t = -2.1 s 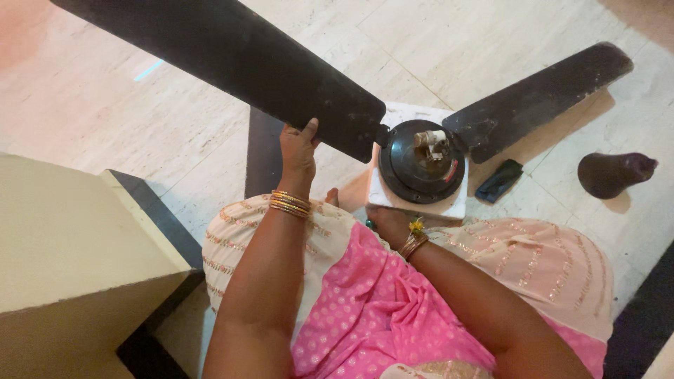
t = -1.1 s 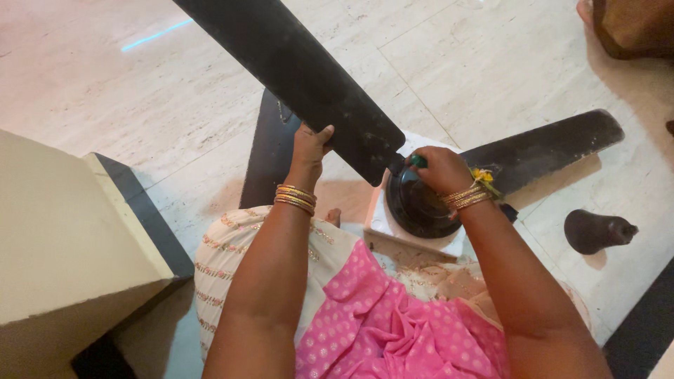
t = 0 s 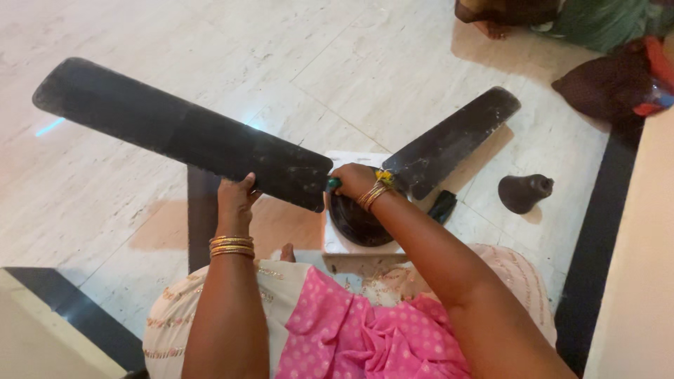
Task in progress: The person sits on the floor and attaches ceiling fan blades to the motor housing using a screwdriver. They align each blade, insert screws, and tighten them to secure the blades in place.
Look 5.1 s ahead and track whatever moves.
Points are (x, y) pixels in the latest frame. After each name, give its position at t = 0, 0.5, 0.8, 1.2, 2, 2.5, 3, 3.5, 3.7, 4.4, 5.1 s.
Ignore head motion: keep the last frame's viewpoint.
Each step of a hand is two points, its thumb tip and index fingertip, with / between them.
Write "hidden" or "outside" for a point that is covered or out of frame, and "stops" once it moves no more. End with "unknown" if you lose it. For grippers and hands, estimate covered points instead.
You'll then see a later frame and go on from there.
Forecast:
dark brown fan blade: (184, 137) (209, 163) (234, 171) (232, 179) (234, 179) stops
green-handled screwdriver: (334, 184) (334, 183) (334, 184) (334, 190) (379, 169) (407, 189) (403, 186) (379, 166) (359, 170) (350, 179) (346, 179)
left hand: (252, 176)/(242, 162) (249, 180)/(249, 181) (253, 176)/(243, 183) (311, 192)/(310, 185) (330, 201)/(330, 198) (331, 200)/(328, 198) (326, 199)/(323, 198) stops
right hand: (337, 194)/(333, 183) (337, 191)/(335, 183) (335, 191)/(336, 182) (336, 199)/(334, 192) (361, 171)/(359, 160) (390, 189)/(388, 177) (389, 184)/(394, 176) (380, 165)/(386, 148) (359, 170)/(361, 153) (350, 179)/(350, 162) (348, 182)/(344, 165)

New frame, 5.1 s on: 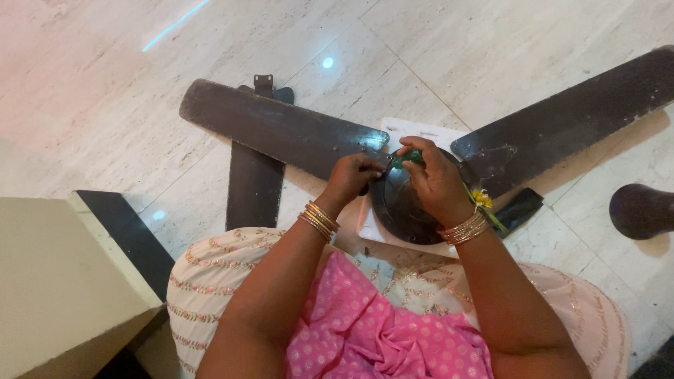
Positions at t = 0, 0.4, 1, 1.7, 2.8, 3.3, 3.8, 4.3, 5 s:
green-handled screwdriver: (402, 160) (400, 163) (398, 161) (387, 168) (393, 165) (393, 165) (394, 167) stops
right hand: (405, 163)/(404, 141) (404, 168)/(396, 149) (396, 164)/(399, 136) (385, 174)/(390, 155) (396, 170)/(395, 144) (395, 168)/(395, 147) (402, 161)/(403, 145) (394, 170)/(409, 157) (389, 172)/(407, 157)

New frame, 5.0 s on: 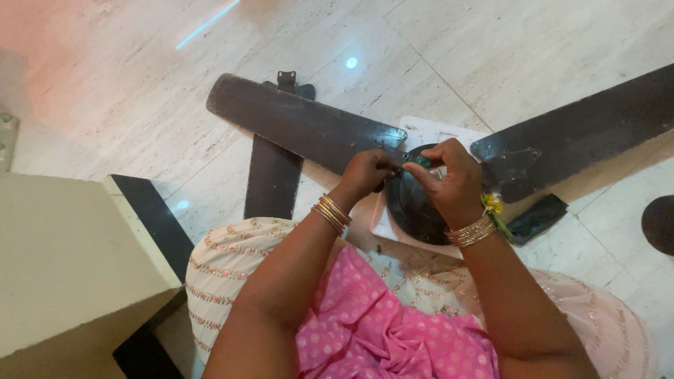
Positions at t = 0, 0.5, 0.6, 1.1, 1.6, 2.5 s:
left hand: (393, 174)/(396, 169) (392, 174)/(397, 168) (391, 174)/(396, 168) (413, 170)/(413, 152) (416, 170)/(414, 155) (415, 176)/(417, 158)
right hand: (406, 166)/(425, 152) (410, 165)/(414, 143) (408, 167)/(411, 149) (404, 164)/(419, 145) (409, 165)/(417, 151) (408, 165)/(425, 152)

